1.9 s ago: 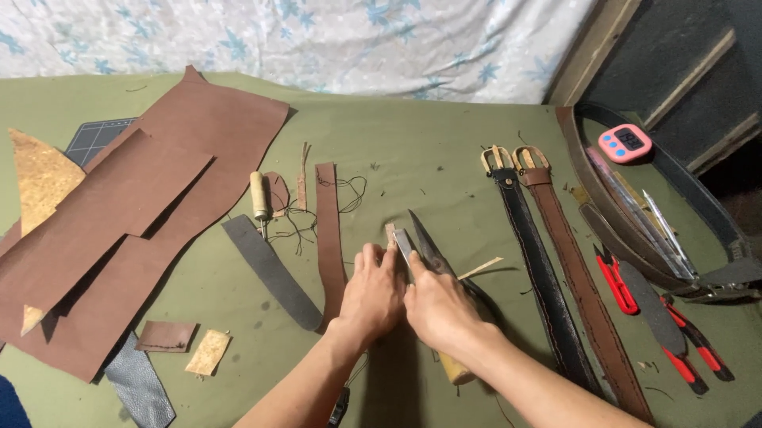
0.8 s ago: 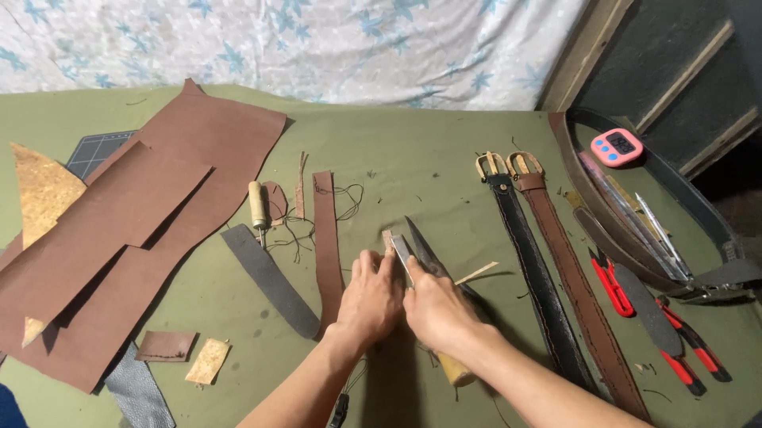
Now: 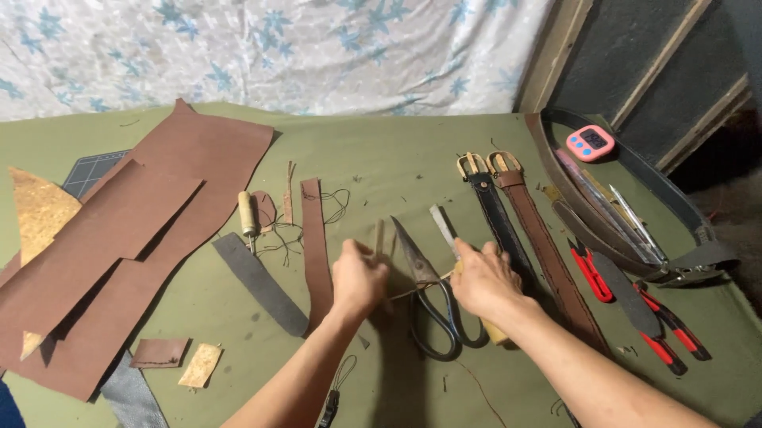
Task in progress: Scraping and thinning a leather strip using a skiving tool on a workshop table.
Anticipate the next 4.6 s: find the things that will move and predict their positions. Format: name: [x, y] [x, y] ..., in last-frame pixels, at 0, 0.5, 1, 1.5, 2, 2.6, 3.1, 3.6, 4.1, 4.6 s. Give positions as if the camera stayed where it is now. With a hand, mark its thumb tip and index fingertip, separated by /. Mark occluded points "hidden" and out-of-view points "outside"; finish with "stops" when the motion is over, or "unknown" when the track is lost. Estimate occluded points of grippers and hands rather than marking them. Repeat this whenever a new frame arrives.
short narrow tan leather strip: [382, 266] [382, 259] [370, 250] [399, 183] [364, 217] [346, 236] [353, 238] [350, 240] [352, 248] [365, 256]
left hand: [383, 268]/[371, 255] [390, 260]/[391, 246] [373, 261]/[382, 244] [344, 228]/[349, 203] [311, 197]/[331, 189] [310, 179]/[325, 176] [324, 195]/[339, 184] [319, 200]/[326, 182] [322, 210]/[333, 186] [334, 217]/[339, 190]
right hand: [454, 271]/[453, 246] [390, 199]/[391, 204] [379, 196]/[377, 187] [419, 158]/[422, 161] [379, 194]/[366, 180] [365, 196]/[346, 185] [371, 197]/[352, 194] [367, 202]/[348, 195] [369, 211]/[353, 200] [376, 204]/[363, 198]

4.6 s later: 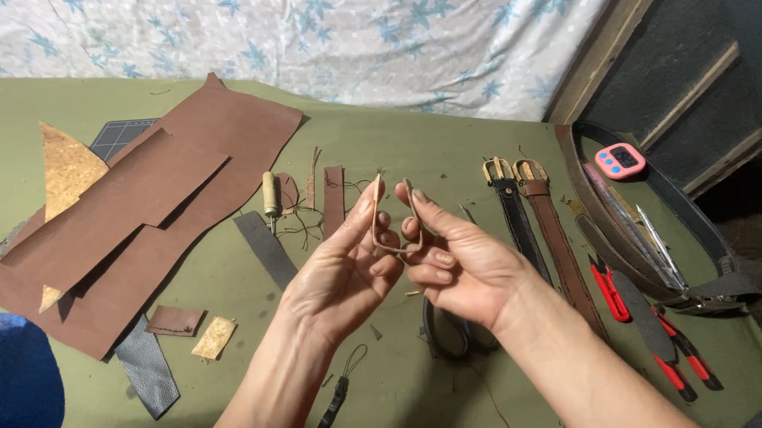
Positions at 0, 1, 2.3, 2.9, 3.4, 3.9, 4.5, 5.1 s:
short narrow tan leather strip: [398, 250] [403, 239] [411, 218] [400, 213] [400, 206] stops
left hand: [373, 206]/[377, 180] [377, 197]/[383, 185] [381, 216]/[390, 189] [371, 209]/[373, 182] [373, 204]/[367, 190] [377, 204]/[368, 193] [384, 204]/[389, 204] [387, 208]/[390, 209]
right hand: [415, 198]/[400, 191] [423, 191]/[411, 185] [437, 171]/[425, 167] [416, 186]/[411, 184] [396, 211]/[397, 206] [394, 206]/[394, 210] [396, 209]/[399, 215] [400, 206]/[398, 206]

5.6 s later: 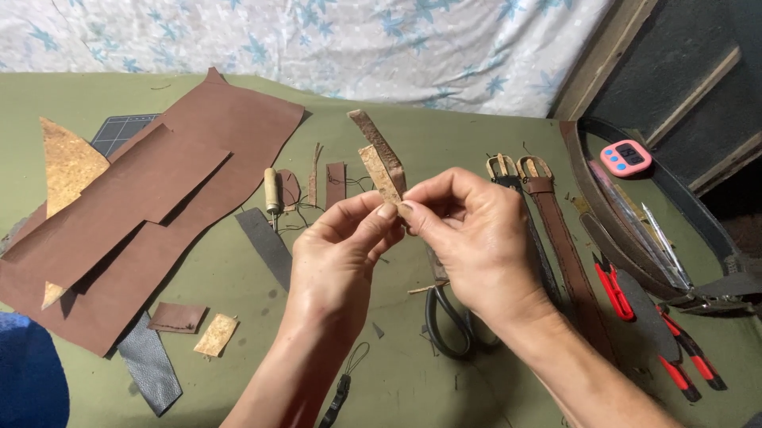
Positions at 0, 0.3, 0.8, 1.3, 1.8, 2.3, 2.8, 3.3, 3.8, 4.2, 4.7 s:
short narrow tan leather strip: [399, 202] [399, 198] [397, 204] [398, 212] [396, 224] [400, 223] [412, 235] [409, 244] [407, 243] [405, 249] [402, 253]
left hand: [392, 208]/[387, 201] [390, 205]/[373, 206] [388, 210]/[367, 211] [394, 220]/[398, 221] [396, 231]/[395, 233] [394, 223]/[400, 232] [401, 227]/[411, 238] [401, 234]/[397, 235] [388, 223]/[388, 222] [389, 227]/[393, 227] [384, 230]/[390, 232]
right hand: [400, 208]/[411, 200] [405, 201]/[437, 187] [406, 206]/[438, 193] [402, 218]/[407, 215] [399, 226]/[402, 231] [402, 221]/[406, 227] [422, 212]/[411, 219] [417, 214]/[409, 212] [416, 217]/[407, 214] [412, 228]/[400, 226] [417, 223]/[399, 229]

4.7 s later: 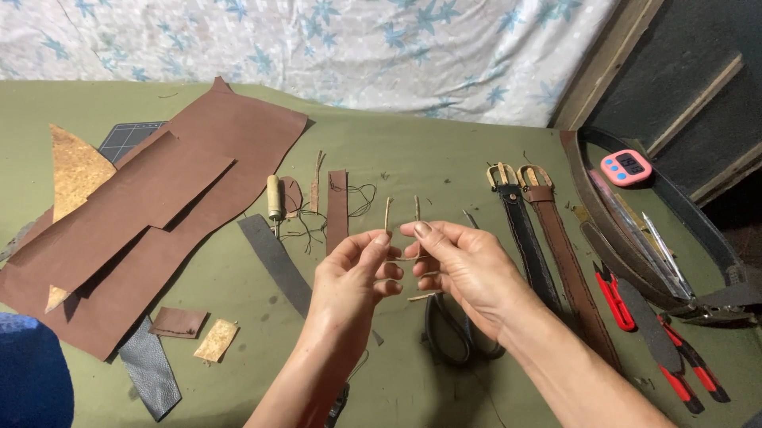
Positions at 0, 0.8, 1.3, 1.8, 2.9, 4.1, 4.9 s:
short narrow tan leather strip: [402, 259] [403, 252] [402, 242] [407, 236] [407, 239] [407, 239] [395, 232]
left hand: [385, 236]/[390, 238] [381, 225]/[385, 223] [362, 218]/[383, 210] [390, 232]/[383, 212] [392, 239]/[391, 210] [388, 242]/[392, 220] [389, 239]/[384, 235]
right hand: [417, 229]/[400, 235] [420, 225]/[405, 219] [424, 212]/[408, 204] [426, 208]/[410, 203] [427, 210]/[409, 203] [423, 219]/[406, 211] [398, 236]/[397, 235]

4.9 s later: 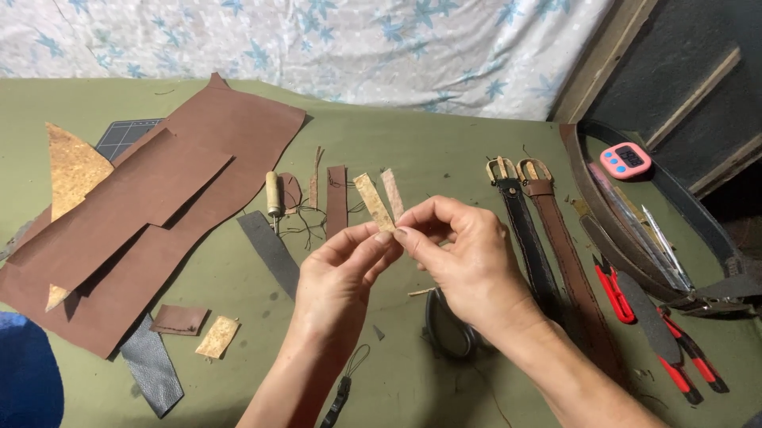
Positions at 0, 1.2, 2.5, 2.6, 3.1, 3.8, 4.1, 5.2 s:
short narrow tan leather strip: [395, 228] [395, 212] [398, 221] [398, 221] [395, 224] [393, 217] [391, 219] [387, 222]
left hand: [389, 235]/[384, 231] [390, 224]/[381, 218] [394, 228]/[387, 228] [393, 228]/[385, 226] [385, 233]/[368, 220] [399, 231]/[385, 215] [397, 231]/[387, 221] [390, 235]/[395, 242]
right hand: [398, 232]/[397, 231] [398, 219]/[402, 215] [404, 226]/[404, 222] [404, 226]/[403, 224] [399, 230]/[400, 232] [402, 218]/[401, 228] [400, 220]/[397, 230] [392, 225]/[389, 229]

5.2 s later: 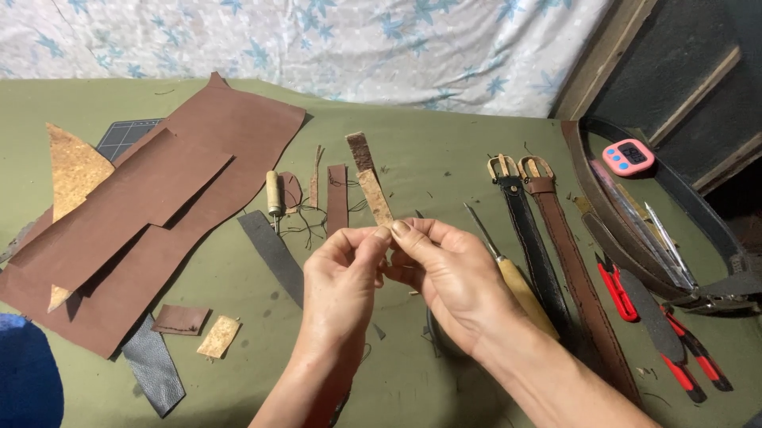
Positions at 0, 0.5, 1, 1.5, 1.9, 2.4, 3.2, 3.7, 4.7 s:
short narrow tan leather strip: [386, 221] [389, 226] [405, 218] [401, 209] [407, 210] [400, 153] [398, 145] [399, 148] [397, 156]
left hand: [388, 234]/[393, 240] [393, 237]/[396, 242] [371, 214]/[367, 182] [384, 225]/[382, 205] [392, 234]/[390, 217] [383, 180]/[383, 164] [377, 168]/[382, 154] [379, 171]/[380, 159] [376, 167]/[379, 169]
right hand: [390, 223]/[387, 228] [398, 231]/[399, 236] [424, 222]/[428, 226] [412, 219]/[413, 207] [420, 218]/[411, 190] [422, 172]/[414, 147] [422, 163]/[424, 155] [428, 159]/[424, 155] [424, 166]/[413, 156]

